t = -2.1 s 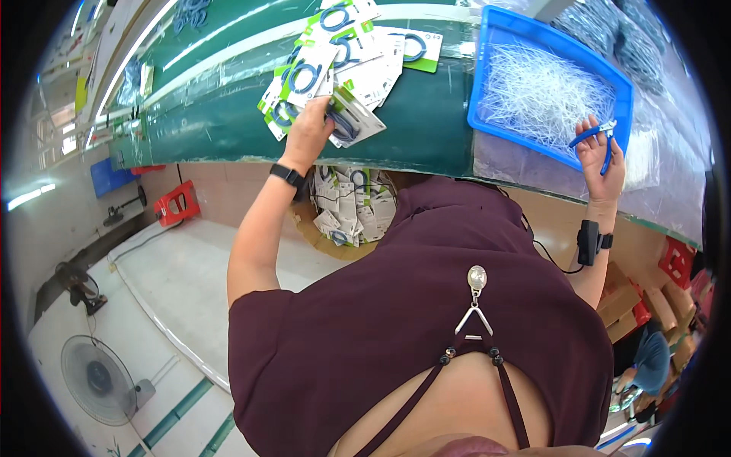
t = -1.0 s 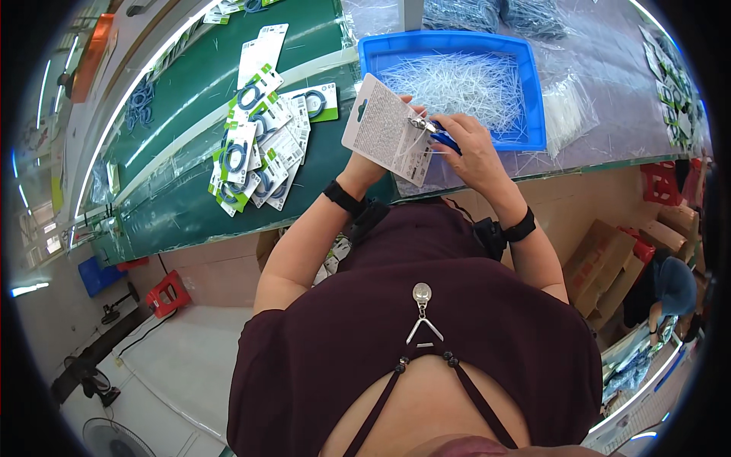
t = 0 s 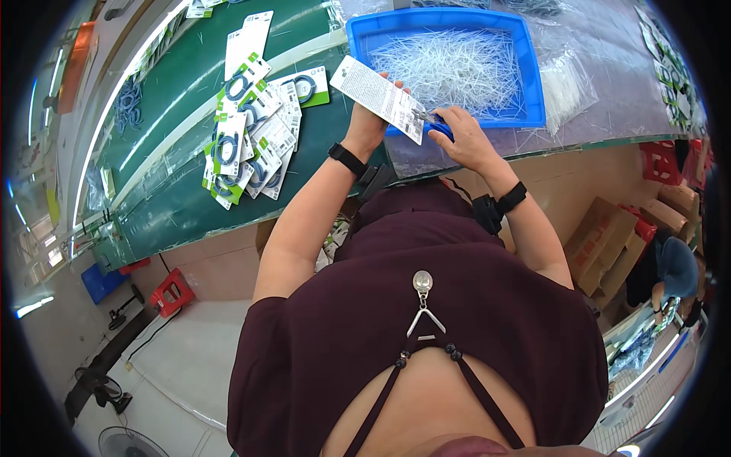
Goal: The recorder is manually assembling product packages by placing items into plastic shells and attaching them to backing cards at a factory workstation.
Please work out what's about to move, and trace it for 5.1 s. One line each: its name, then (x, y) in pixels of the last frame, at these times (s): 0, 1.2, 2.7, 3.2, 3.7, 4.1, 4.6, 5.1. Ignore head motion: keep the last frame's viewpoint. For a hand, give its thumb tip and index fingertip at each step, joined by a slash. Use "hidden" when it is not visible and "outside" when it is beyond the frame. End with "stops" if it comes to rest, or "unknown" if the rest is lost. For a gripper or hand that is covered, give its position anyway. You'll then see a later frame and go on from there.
green and white card with coiled blue cable: (378, 99) (382, 101) (365, 89) (358, 93) (356, 85) (352, 84) (349, 86) (323, 83)
blue-handled cutting pliers: (435, 123) (419, 125) (416, 122) (414, 123) (414, 117) (420, 105) (393, 93) (365, 85)
left hand: (379, 83)/(385, 77) (386, 87)/(388, 76) (368, 102)/(355, 94) (367, 106)/(353, 91) (360, 100)/(345, 86) (358, 98)/(343, 82) (361, 100)/(345, 84) (331, 98)/(318, 87)
right hand: (433, 134)/(437, 114) (417, 138)/(419, 120) (415, 131)/(422, 112) (415, 128)/(419, 106) (406, 125)/(411, 120) (407, 116)/(407, 110) (395, 105)/(398, 84) (364, 103)/(367, 87)

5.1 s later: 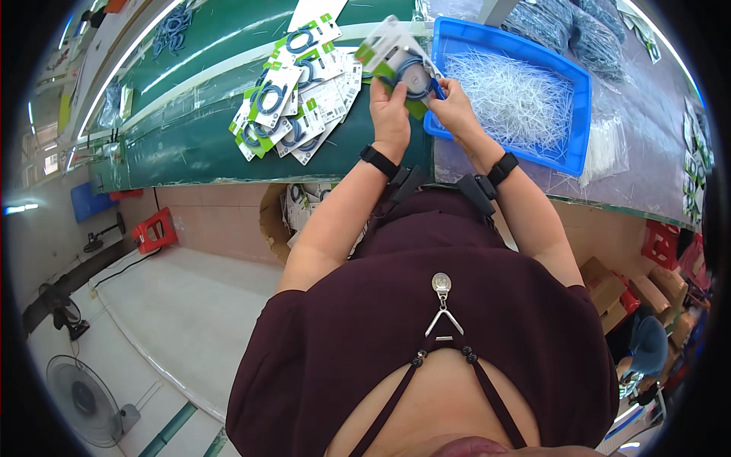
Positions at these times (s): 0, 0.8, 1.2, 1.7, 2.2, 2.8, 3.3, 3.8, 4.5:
green and white card with coiled blue cable: (400, 66) (286, 226) hidden hidden hidden hidden hidden hidden hidden
green and white card with coiled blue cable: (306, 39) (306, 39) (306, 39) (311, 40) (315, 24) (402, 53) (443, 71) (455, 78) (453, 102)
blue-handled cutting pliers: (434, 83) (530, 114) (518, 115) (532, 152) (517, 130) (470, 107) (492, 125) (494, 131) (482, 122)
left hand: (403, 84)/(393, 68) (274, 211)/(253, 199) (343, 113)/(338, 93) (317, 38)/(310, 31) (299, 32)/(294, 23) (417, 48)/(434, 32) (455, 62)/(467, 44) (465, 72)/(473, 57) (462, 97)/(466, 84)
right hand: (428, 99)/(434, 86) (519, 117)/(522, 112) (513, 113)/(509, 111) (532, 148)/(528, 143) (511, 129)/(508, 124) (464, 119)/(475, 97) (486, 138)/(499, 118) (489, 138)/(497, 125) (474, 127)/(484, 116)

